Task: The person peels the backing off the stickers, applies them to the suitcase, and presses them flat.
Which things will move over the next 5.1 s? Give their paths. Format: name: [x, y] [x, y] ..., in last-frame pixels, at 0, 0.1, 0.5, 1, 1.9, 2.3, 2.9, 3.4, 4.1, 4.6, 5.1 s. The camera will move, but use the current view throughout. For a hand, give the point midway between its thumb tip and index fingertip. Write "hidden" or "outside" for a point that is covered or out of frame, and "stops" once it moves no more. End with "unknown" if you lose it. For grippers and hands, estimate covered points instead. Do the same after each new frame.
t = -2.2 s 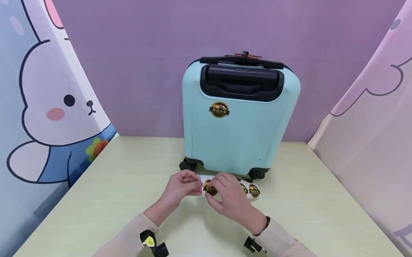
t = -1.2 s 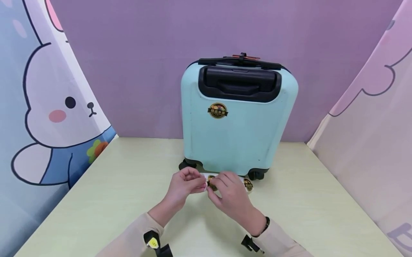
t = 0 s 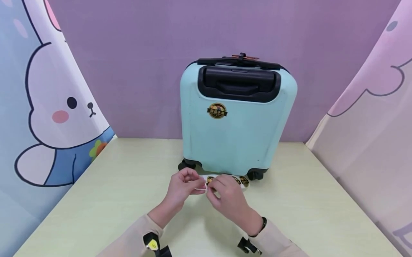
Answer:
white sticker backing sheet: [220, 181] [220, 180] [219, 181] [218, 182] [215, 184] [215, 184] [215, 186] [215, 187] stops
round gold and black sticker: [212, 181] [212, 181] [212, 181] [211, 182] [211, 182] [213, 183] [215, 181] [218, 181] [221, 178] [222, 177] [224, 177]
left hand: [200, 180] [200, 179] [200, 179] [199, 178] [198, 179] [196, 181] [193, 181] [192, 183] [188, 187] [186, 189] [184, 191]
right hand: [208, 189] [208, 188] [209, 187] [211, 185] [215, 182] [217, 181] [220, 179] [224, 179] [227, 177] [228, 176] [230, 175]

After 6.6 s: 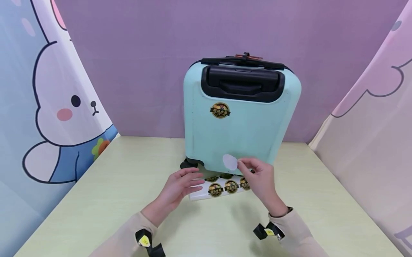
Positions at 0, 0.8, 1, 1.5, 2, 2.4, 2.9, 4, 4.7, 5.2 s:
round gold and black sticker: [230, 162] [217, 173] [215, 171] [217, 171] [216, 173] [214, 172] [214, 175] [216, 187] [215, 187] [215, 183]
left hand: [197, 173] [210, 173] [211, 173] [210, 174] [208, 176] [206, 174] [205, 177] [207, 181] stops
right hand: [236, 164] [222, 175] [220, 178] [217, 181] [214, 183] [216, 182] [221, 179] stops

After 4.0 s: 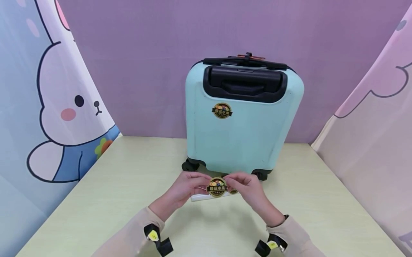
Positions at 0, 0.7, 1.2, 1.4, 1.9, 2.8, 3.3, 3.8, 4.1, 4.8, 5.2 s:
round gold and black sticker: [218, 187] [217, 187] [217, 183] [217, 181] [216, 175] [216, 156] [217, 145] [218, 136] [217, 132] [217, 128] [217, 127]
left hand: [209, 181] [209, 182] [208, 180] [208, 178] [206, 172] [206, 152] [207, 141] [207, 133] stops
right hand: [224, 180] [222, 183] [223, 180] [223, 179] [221, 173] [222, 154] [224, 144] [226, 136] [226, 133] stops

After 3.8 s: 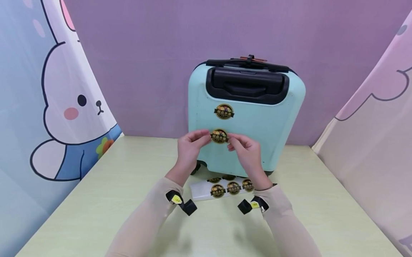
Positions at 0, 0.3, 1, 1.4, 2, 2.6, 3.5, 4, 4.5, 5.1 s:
round gold and black sticker: [220, 136] [219, 132] [219, 128] stops
left hand: [208, 134] [209, 132] [209, 131] [209, 131] [207, 130] [206, 130] [201, 131] [199, 129] stops
right hand: [228, 137] [228, 134] [226, 133] [225, 133] [224, 133] [226, 134] [229, 135] [230, 124] [219, 123] [210, 128]

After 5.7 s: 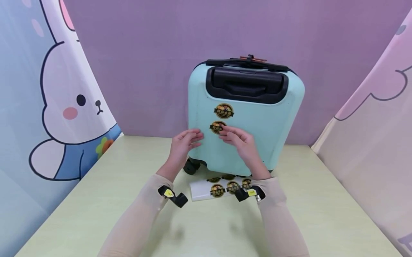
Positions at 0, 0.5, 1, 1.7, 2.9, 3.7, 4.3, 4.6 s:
white sticker backing sheet: [221, 187] [221, 187] [221, 187] [221, 187] [221, 187] [222, 186] [217, 181] [215, 178]
left hand: [196, 132] [195, 134] [194, 142] [195, 163] [188, 191] [190, 191] [189, 181] [188, 176]
right hand: [224, 130] [237, 129] [247, 134] [249, 150] [240, 180] [232, 193] [224, 193] [221, 190]

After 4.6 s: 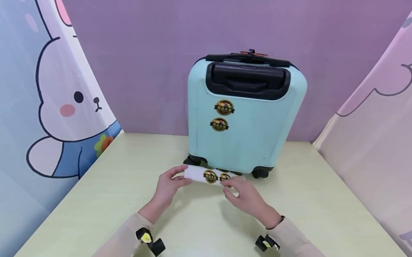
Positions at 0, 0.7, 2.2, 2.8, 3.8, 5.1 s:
left hand: [188, 174] [188, 164] [192, 160] stops
right hand: [221, 188] [209, 176] [206, 169] [207, 170] [207, 170] [212, 174]

